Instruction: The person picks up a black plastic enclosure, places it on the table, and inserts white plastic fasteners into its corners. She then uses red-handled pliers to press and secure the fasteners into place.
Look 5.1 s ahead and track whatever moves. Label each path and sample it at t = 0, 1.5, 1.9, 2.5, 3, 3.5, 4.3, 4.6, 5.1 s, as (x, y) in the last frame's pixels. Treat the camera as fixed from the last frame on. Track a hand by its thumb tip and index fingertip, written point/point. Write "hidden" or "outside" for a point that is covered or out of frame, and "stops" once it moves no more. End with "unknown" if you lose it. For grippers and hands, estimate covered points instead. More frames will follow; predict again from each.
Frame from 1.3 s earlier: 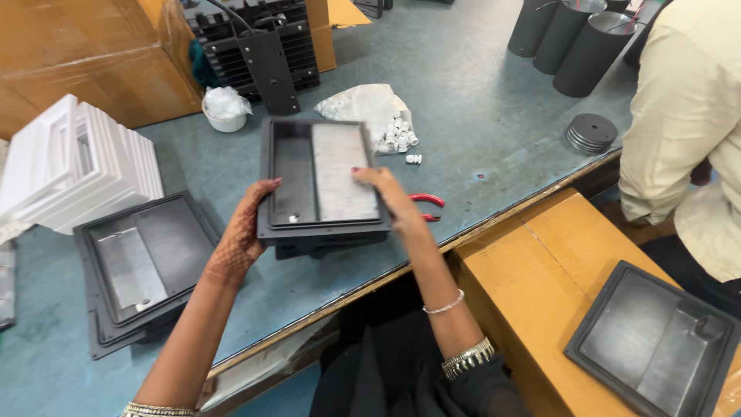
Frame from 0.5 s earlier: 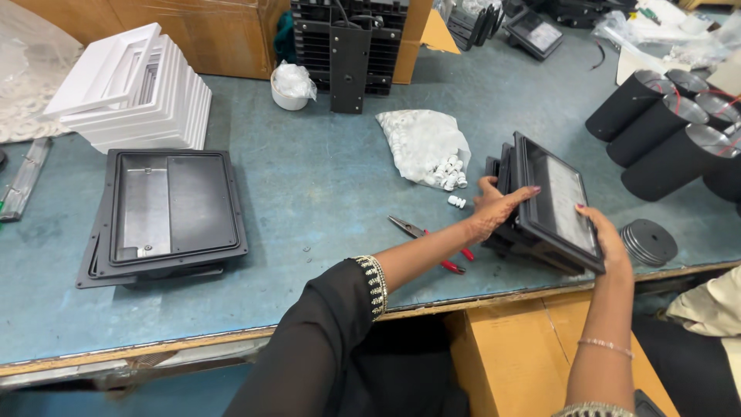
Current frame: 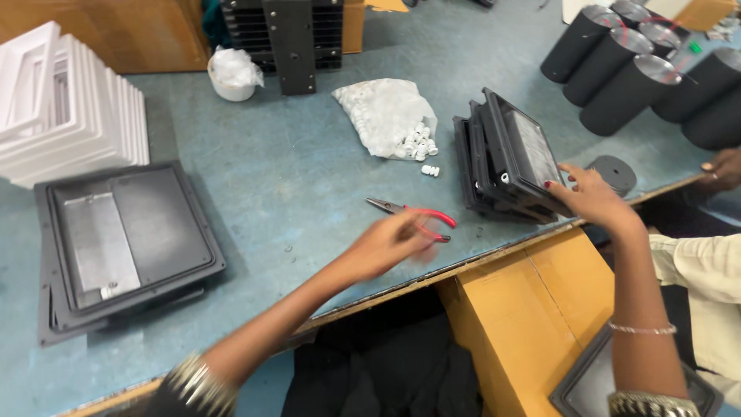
stack of black enclosures: (512, 156) (446, 31) stops
stack of black enclosures: (130, 243) (130, 243) (130, 243) (105, 253) (133, 274) (188, 262) (509, 175) (505, 162) (500, 157)
left hand: (427, 238)/(429, 225) (244, 332)/(240, 325) (230, 310)/(225, 304) (20, 271)/(23, 262) (97, 302)/(75, 290) (141, 296)/(134, 278) (490, 170)/(463, 166) (481, 168)/(456, 148) (375, 233)/(383, 225)
right hand: (550, 187)/(562, 167) (435, 93)/(435, 78) (329, 245)/(315, 226) (151, 262)/(185, 235) (171, 285)/(215, 242) (254, 248)/(260, 226) (559, 197)/(557, 195) (551, 191)/(550, 193) (489, 202)/(525, 172)

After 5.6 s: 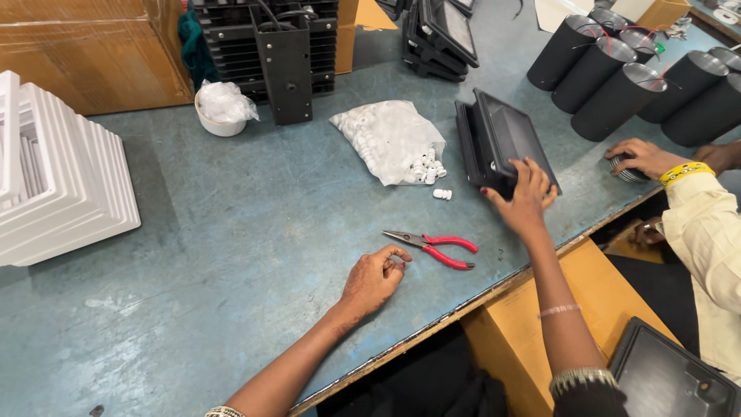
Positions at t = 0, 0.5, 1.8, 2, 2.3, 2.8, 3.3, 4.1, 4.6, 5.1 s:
stack of black enclosures: (505, 145) (514, 164) stops
single black finned enclosure: (677, 375) (677, 375) (502, 326) (437, 337) (400, 355) outside (393, 408) (383, 385) (369, 314) (358, 333)
left hand: (400, 268)/(405, 261) (391, 275)/(396, 271) (462, 371)/(452, 320) (411, 375)/(401, 337) (360, 406)/(360, 374) (361, 403)/(373, 379) (356, 376)/(361, 349) (323, 336)/(328, 315) (316, 323)/(303, 290) outside/(283, 317)
right hand: (482, 194)/(513, 162) (480, 219)/(515, 180) (552, 364)/(561, 338) (487, 354)/(492, 326) (448, 365)/(452, 317) (437, 380)/(462, 358) (438, 331)/(432, 326) (425, 356)/(428, 331) (398, 365)/(397, 333) (415, 332)/(395, 333)

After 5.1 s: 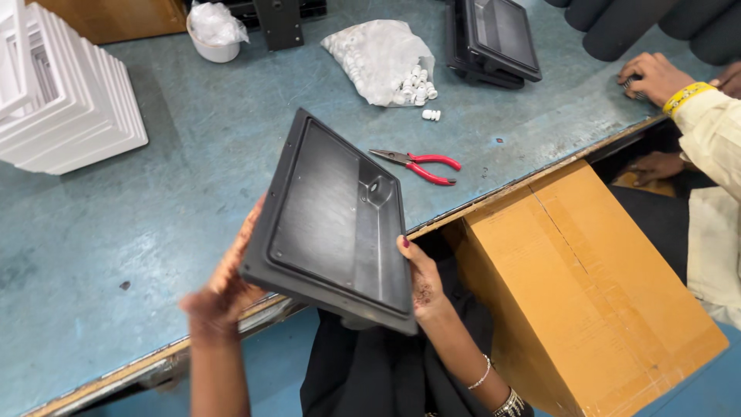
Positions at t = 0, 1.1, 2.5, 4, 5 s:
single black finned enclosure: (336, 220) (256, 223) (246, 224) stops
clear bag of white fasteners: (382, 61) (382, 61) (350, 65) (354, 58) (352, 68)
left hand: (185, 297)/(273, 213) (208, 237)/(193, 214) (210, 235)/(194, 214) (211, 233)/(195, 212) (213, 230)/(196, 208)
right hand: (401, 239)/(384, 243) (427, 118)/(429, 107) (419, 73)/(417, 66) (433, 68)/(438, 78) (429, 90)/(439, 95)

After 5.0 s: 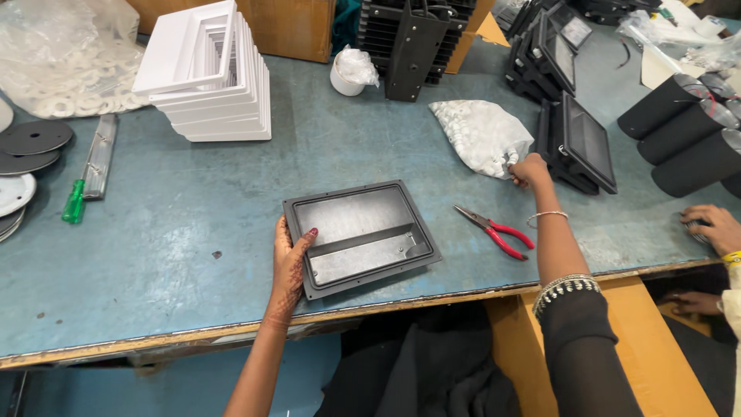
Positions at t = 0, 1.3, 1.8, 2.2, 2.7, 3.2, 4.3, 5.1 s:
single black finned enclosure: (360, 237) (359, 237) (364, 234) (365, 240) (384, 250) stops
clear bag of white fasteners: (483, 136) (459, 91) (413, 112) stops
white threaded plastic fastener: hidden (511, 46) (449, 105) (460, 259) (455, 285) (452, 291) (453, 283) (449, 283)
left hand: (313, 232)/(298, 209) (311, 233)/(297, 210) (316, 233)/(296, 204) (319, 241)/(293, 209) (340, 263)/(296, 242) (448, 298)/(445, 278) (448, 295)/(452, 264) (446, 292)/(443, 266)
right hand: (505, 168)/(513, 175) (517, 17)/(516, 28) (441, 92)/(438, 96) (464, 252)/(451, 250) (463, 293)/(458, 274) (456, 304)/(468, 276) (457, 290)/(449, 276) (452, 291)/(447, 277)

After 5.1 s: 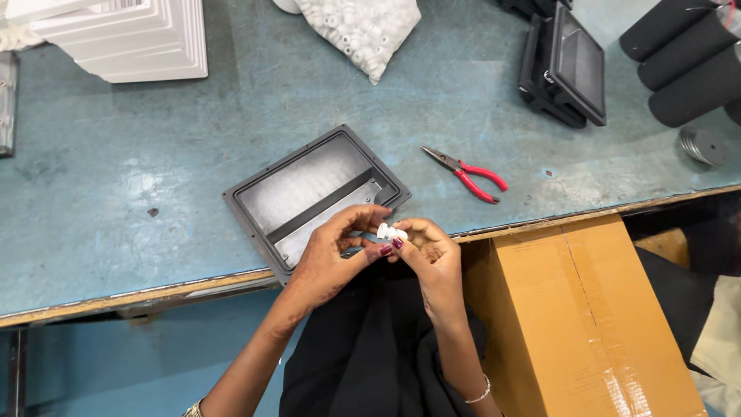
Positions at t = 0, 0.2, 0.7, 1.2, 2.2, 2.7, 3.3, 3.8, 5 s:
single black finned enclosure: (315, 200) (315, 200) (315, 200) (324, 201) (333, 209) (330, 213) (325, 211) (316, 208) (314, 206)
white threaded plastic fastener: (394, 234) (395, 236) (408, 215) (403, 218) (405, 185) (413, 165) hidden hidden (386, 164)
small white plastic nut: (383, 231) (379, 230) hidden hidden (273, 172) (266, 179) (267, 181) (270, 179) (274, 186)
left hand: (386, 244)/(386, 215) (379, 236)/(381, 224) (290, 153)/(295, 161) (320, 156)/(292, 153) (305, 161)/(289, 170) (296, 161)/(273, 190) (298, 163)/(274, 190) (299, 163)/(275, 189) (305, 168)/(282, 195)
right hand: (398, 242)/(395, 227) (395, 242)/(393, 226) (411, 222)/(409, 209) (406, 224)/(404, 214) (413, 193)/(410, 184) (423, 168)/(419, 161) (404, 170)/(399, 158) (411, 165)/(411, 155) (407, 168)/(406, 163)

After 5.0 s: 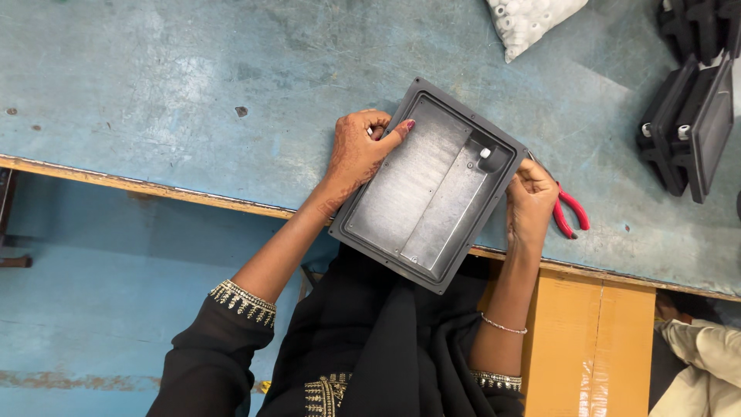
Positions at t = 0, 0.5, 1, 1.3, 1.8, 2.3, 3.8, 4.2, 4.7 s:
small white plastic nut: (369, 131) (372, 128) (371, 130) (370, 131) (424, 146) (477, 151) hidden (480, 155) (481, 157)
left hand: (412, 125)/(372, 143) (412, 124)/(374, 141) (415, 105)/(382, 109) (376, 109)/(395, 110) (432, 140)/(430, 133) (481, 157)/(469, 149) (484, 151)/(469, 151) (474, 160)/(475, 152) (476, 159)/(482, 149)
right hand: (507, 168)/(508, 161) (527, 170)/(508, 169) (501, 173)/(497, 172) stops

